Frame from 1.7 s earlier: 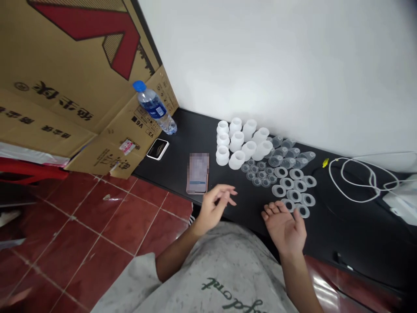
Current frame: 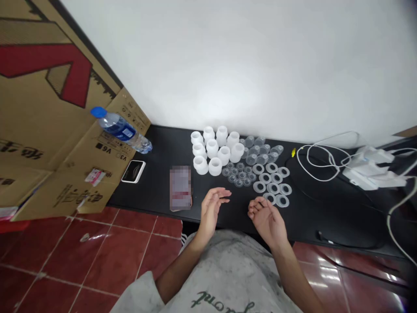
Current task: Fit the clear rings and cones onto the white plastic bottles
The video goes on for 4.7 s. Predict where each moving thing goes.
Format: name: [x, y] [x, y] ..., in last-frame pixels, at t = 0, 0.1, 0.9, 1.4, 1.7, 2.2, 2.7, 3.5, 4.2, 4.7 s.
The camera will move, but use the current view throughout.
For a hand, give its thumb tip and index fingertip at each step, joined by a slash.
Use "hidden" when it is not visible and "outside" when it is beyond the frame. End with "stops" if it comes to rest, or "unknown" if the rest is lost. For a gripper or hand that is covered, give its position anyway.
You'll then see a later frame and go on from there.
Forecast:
clear plastic ring: [259, 187] [259, 187] [259, 187] [259, 187] [259, 187] [259, 187] [259, 187] [259, 187] [251, 197] [252, 196]
clear cone nipple: [247, 182] [247, 182] [249, 182] [251, 191] [246, 198] stops
clear cone nipple: hidden hidden [237, 183] [237, 183] [237, 183] [225, 183] stops
left hand: [217, 194]/[223, 191] [218, 192]/[224, 191] [220, 191]/[223, 187] [230, 194]/[230, 191] [229, 197]/[228, 195] [222, 183]/[224, 179] [223, 187]/[222, 183] [244, 200]/[250, 196] [245, 201]/[243, 200] [243, 198]/[240, 198]
right hand: [266, 200]/[257, 201] [269, 202]/[260, 204] [250, 182]/[247, 181] [259, 194]/[256, 196] [253, 201]/[249, 202] [255, 200]/[252, 200] [253, 196]/[249, 195] [265, 192]/[264, 189] [253, 205]/[253, 205] [253, 204]/[252, 203]

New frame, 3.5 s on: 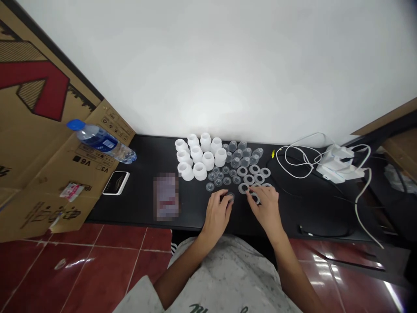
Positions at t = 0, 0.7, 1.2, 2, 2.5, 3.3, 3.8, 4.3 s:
clear plastic ring: [244, 188] [235, 198] [236, 198] [234, 199] [230, 198] stops
left hand: [229, 201]/[235, 197] [228, 202]/[227, 201] [226, 199]/[224, 200] [235, 206]/[230, 204] [231, 203]/[230, 205] [229, 201]/[228, 202] [226, 198]/[217, 196] [229, 201]/[229, 196]
right hand: [248, 192]/[247, 189] [236, 206]/[236, 205] [237, 205]/[236, 204] [235, 207]/[232, 206] [236, 205]/[231, 201] [234, 201]/[232, 204] [232, 205]/[227, 201] [236, 201]/[232, 200]

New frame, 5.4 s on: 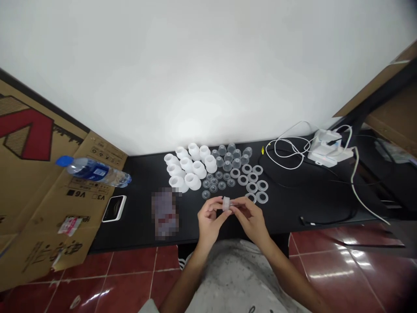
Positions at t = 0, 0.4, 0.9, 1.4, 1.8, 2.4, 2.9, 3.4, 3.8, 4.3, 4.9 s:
white plastic bottle: [178, 183] [178, 183] [178, 183] [178, 183] [178, 183] [178, 184] [176, 189] [227, 220] [227, 226] [229, 223] [229, 218]
clear plastic ring: [226, 203] [230, 212] [232, 208] [231, 204] [232, 205] [236, 216] [237, 212] [238, 204] [241, 207] [239, 204] [238, 204]
clear cone nipple: [226, 203] [231, 212] [234, 208] [233, 204] [234, 205] [239, 215] [237, 211] [241, 201] [245, 203] [242, 199] [242, 199]
left hand: [230, 210]/[221, 199] [234, 219]/[232, 204] [236, 213]/[233, 201] [235, 208]/[231, 196] [236, 212]/[232, 197] [185, 191]/[174, 181] [180, 191]/[166, 189] [233, 219]/[228, 212] [227, 211]/[236, 226] [228, 213]/[229, 217] [234, 217]/[227, 211]
right hand: [232, 208]/[231, 203] [236, 213]/[235, 214] [240, 208]/[238, 208] [240, 206]/[238, 205] [244, 204]/[240, 203] [230, 219]/[232, 211] [234, 217]/[234, 204] [240, 207]/[234, 194] [245, 214]/[233, 200] [245, 207]/[235, 193] [242, 203]/[236, 190]

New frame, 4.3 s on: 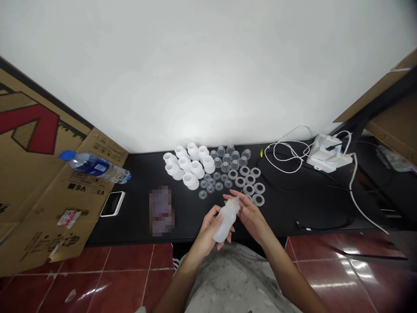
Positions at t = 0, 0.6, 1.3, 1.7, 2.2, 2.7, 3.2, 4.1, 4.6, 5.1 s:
white plastic bottle: [224, 223] [223, 219] [225, 221] [227, 222] [225, 224] [228, 223] [226, 226] [214, 214] [217, 216] [224, 218]
clear plastic ring: [234, 205] [233, 205] [233, 204] [229, 202] [227, 203] [230, 203] [232, 211] [214, 197] [220, 200] [233, 206]
clear cone nipple: [237, 200] [237, 200] [236, 199] [231, 195] [229, 193] [232, 194] [236, 205] [214, 189] [222, 191] [238, 200]
clear plastic cap: [235, 164] [235, 164] [235, 164] [235, 164] [235, 164] [235, 164] [235, 164] [229, 165] [230, 178] [234, 200]
left hand: [222, 214]/[224, 217] [228, 218]/[222, 212] [227, 217]/[222, 215] [221, 213]/[225, 218] [216, 211]/[235, 221] [224, 215]/[235, 220] [228, 229]/[233, 233] [210, 213]/[207, 196] [215, 217]/[216, 203] [227, 223]/[225, 211]
right hand: [239, 208]/[230, 194] [236, 204]/[232, 191] [232, 206]/[235, 192] [227, 203]/[232, 194] [232, 200]/[222, 195] [234, 200]/[224, 195] [233, 202]/[225, 205] [223, 165]/[225, 160] [232, 170]/[234, 168] [236, 206]/[237, 195]

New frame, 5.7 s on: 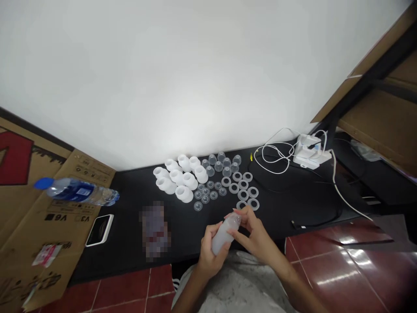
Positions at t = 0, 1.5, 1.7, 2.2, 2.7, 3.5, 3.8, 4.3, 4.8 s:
white plastic bottle: [223, 237] [175, 209] stops
white plastic bottle: [184, 194] [202, 203] [192, 202] [185, 197] stops
clear plastic ring: [231, 223] [169, 207] stops
clear plastic ring: [242, 206] [242, 206] [242, 206] [242, 206] [233, 210] [217, 217] [204, 215] [209, 215] [210, 213]
clear cone nipple: [223, 191] [223, 191] [223, 191] [223, 191] [223, 191] [223, 191] [222, 191] [216, 228] [211, 221]
clear plastic cap: [234, 220] [166, 207] stops
left hand: [227, 242]/[221, 226] [197, 228]/[189, 221] [196, 224]/[188, 217] [199, 226]/[201, 227] [197, 225]/[200, 226] [218, 224]/[218, 214] [202, 220]/[208, 216] [207, 221]/[205, 209] [207, 218]/[208, 210]
right hand: [229, 230]/[231, 215] [208, 211]/[203, 211] [197, 213]/[189, 213] [183, 201]/[182, 202] [212, 202]/[211, 198] [225, 214]/[220, 209] [222, 190]/[220, 190] [212, 222]/[215, 224] [211, 227]/[212, 218]

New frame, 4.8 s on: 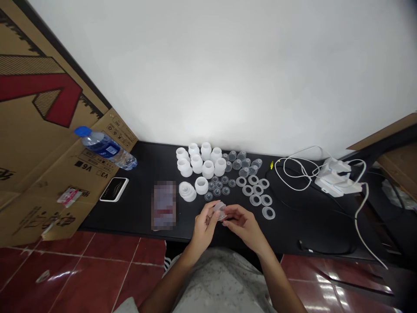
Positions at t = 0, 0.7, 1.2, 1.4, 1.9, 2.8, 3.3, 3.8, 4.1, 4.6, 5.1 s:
white plastic bottle: [201, 185] [201, 185] [201, 185] [201, 185] [201, 185] [202, 185] [234, 196] [241, 217] stops
clear plastic ring: [220, 207] [226, 213] [226, 216] [225, 213] [226, 215] [203, 218] [202, 216] [226, 209] [229, 212] [227, 209] [229, 211]
clear cone nipple: [222, 215] [225, 213] [224, 212] [225, 210] [226, 211] [207, 220] [208, 219] [221, 207] [223, 210] stops
left hand: [218, 211]/[219, 203] [223, 217]/[226, 207] [223, 222]/[228, 212] [222, 218]/[226, 210] [222, 218]/[225, 210] [194, 217]/[203, 212] [202, 221]/[197, 207] [223, 209]/[221, 203] [227, 209]/[224, 212] [225, 210]/[223, 205] [230, 216]/[225, 207]
right hand: [223, 221]/[224, 212] [227, 213]/[228, 212] [228, 215]/[229, 216] [227, 214]/[229, 216] [228, 216]/[228, 215] [202, 190]/[204, 180] [235, 191]/[230, 181] [239, 224]/[241, 206] [247, 222]/[241, 212] [257, 213]/[246, 206] [254, 210]/[244, 216]

